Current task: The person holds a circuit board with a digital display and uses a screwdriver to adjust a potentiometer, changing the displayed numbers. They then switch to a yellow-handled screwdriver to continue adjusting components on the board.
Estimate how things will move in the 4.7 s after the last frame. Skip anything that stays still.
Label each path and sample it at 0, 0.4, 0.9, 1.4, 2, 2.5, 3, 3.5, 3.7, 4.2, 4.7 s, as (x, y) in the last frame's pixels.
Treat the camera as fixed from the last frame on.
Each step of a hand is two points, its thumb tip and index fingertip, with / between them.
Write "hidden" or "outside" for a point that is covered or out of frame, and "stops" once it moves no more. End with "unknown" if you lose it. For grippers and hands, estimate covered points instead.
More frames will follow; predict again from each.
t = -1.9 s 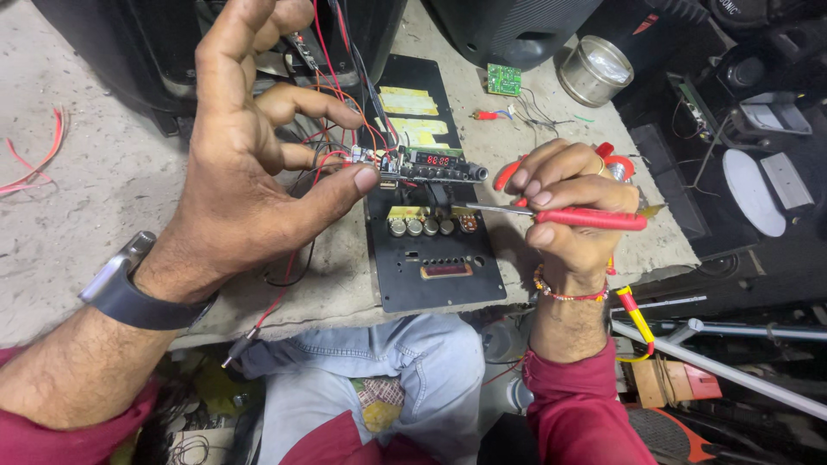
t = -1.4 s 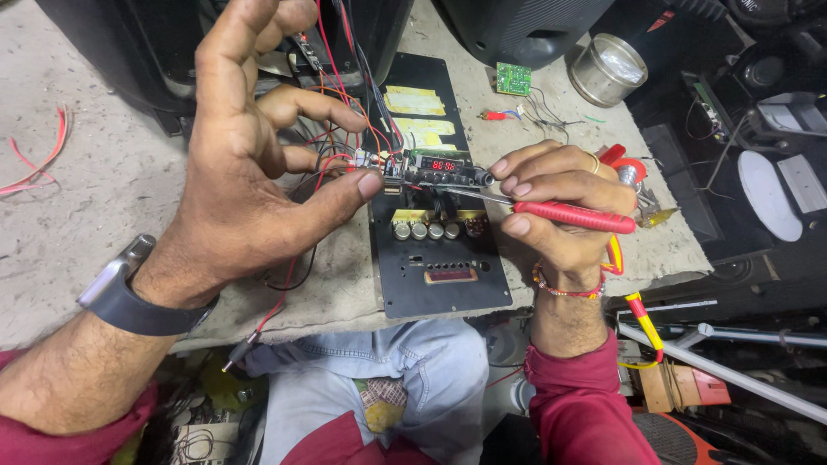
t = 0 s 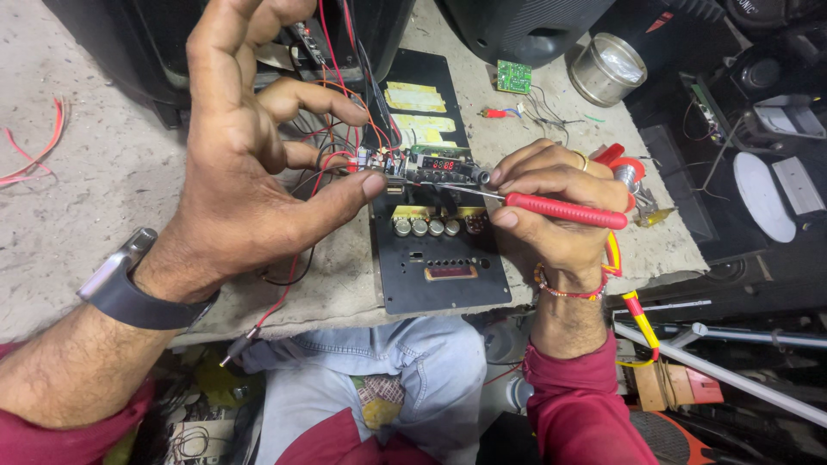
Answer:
circuit board with red digital display: (425, 169) (426, 171) (413, 178) (418, 180) (426, 179) (425, 175) (425, 178) (431, 187) stops
red-handled screwdriver: (535, 204) (536, 206) (523, 210) (527, 213) (552, 219) (597, 230) (552, 200) stops
left hand: (375, 183)/outside (373, 186)/outside (367, 189)/(232, 14) (367, 192)/(232, 19) (370, 184)/(242, 13) (354, 172)/(269, 26) (360, 166)/(285, 9) (371, 178)/(294, 20) (370, 179)/(297, 15) (373, 181)/(291, 6) (373, 184)/outside
right hand: (493, 212)/(509, 190) (494, 214)/(510, 191) (480, 218)/(497, 195) (485, 222)/(502, 198) (522, 236)/(529, 202) (555, 250)/(577, 199) (518, 215)/(523, 189) (513, 213)/(522, 183) (515, 216)/(522, 187) (505, 216)/(518, 189) (503, 217)/(515, 189)

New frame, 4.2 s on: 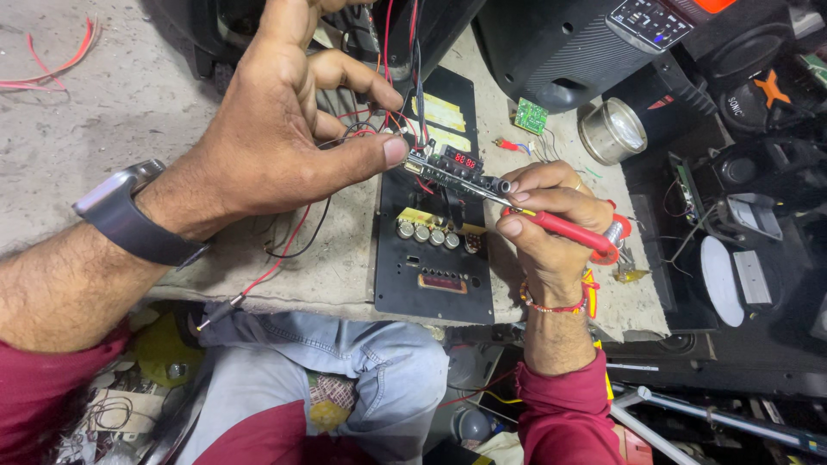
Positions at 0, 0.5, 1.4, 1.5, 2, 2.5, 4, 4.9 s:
right hand: (500, 220)/(517, 198) (497, 221)/(514, 198) (494, 219)/(512, 197) (494, 219)/(511, 197) (492, 219)/(508, 198) (492, 220)/(508, 198) (520, 221)/(528, 200) (501, 221)/(515, 204)

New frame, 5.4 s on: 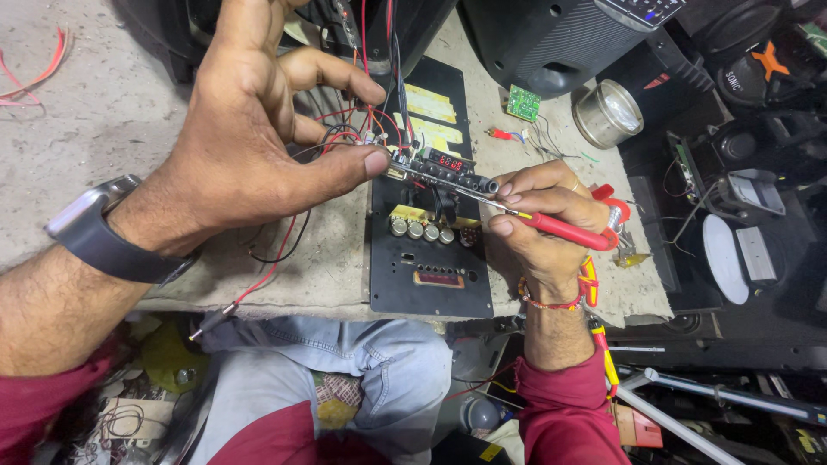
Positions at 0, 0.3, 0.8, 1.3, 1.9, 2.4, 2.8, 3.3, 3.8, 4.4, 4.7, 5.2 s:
right hand: (491, 218)/(506, 202) (492, 219)/(509, 202) (492, 219)/(507, 201) (491, 219)/(508, 202) (500, 225)/(513, 204) (515, 222)/(523, 208) (507, 221)/(518, 209) (502, 216)/(515, 205) (499, 224)/(512, 213) (492, 229)/(508, 217) (491, 231)/(506, 219) (514, 234)/(519, 220)

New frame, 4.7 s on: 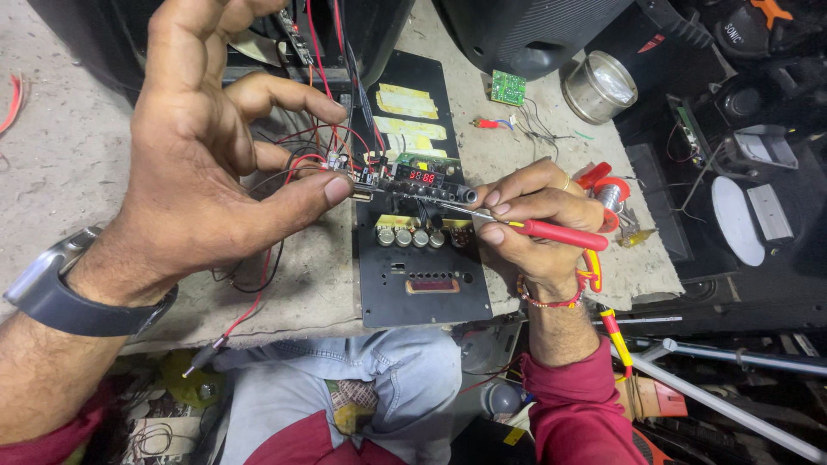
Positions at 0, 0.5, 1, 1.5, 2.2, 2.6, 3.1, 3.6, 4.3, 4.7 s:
right hand: (483, 229)/(497, 215) (506, 231)/(511, 214) (508, 228)/(513, 210) (482, 251)/(497, 217) (479, 237)/(497, 215) (482, 228)/(502, 211) (479, 227)/(498, 210) (474, 225)/(493, 209) stops

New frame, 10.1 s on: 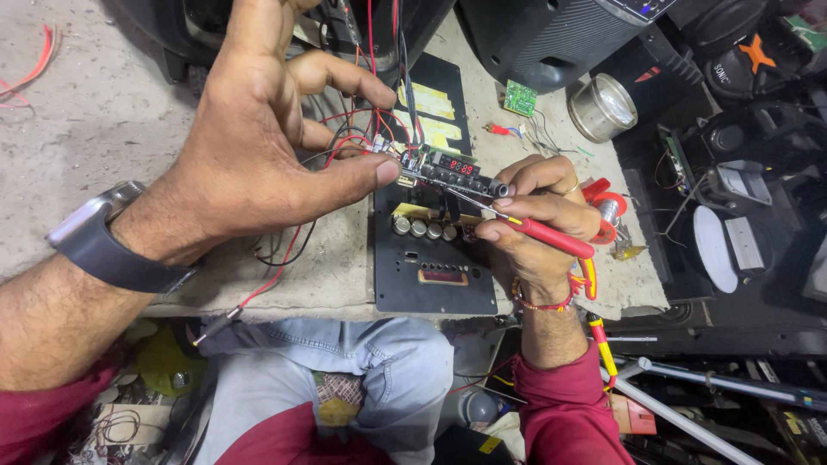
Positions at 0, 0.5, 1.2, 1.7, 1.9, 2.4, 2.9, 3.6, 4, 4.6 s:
right hand: (476, 233)/(498, 203) (476, 233)/(496, 203) (491, 242)/(509, 208) (490, 237)/(507, 207) (491, 237)/(508, 206) (492, 241)/(508, 209) (490, 234)/(508, 206) (485, 232)/(503, 207) stops

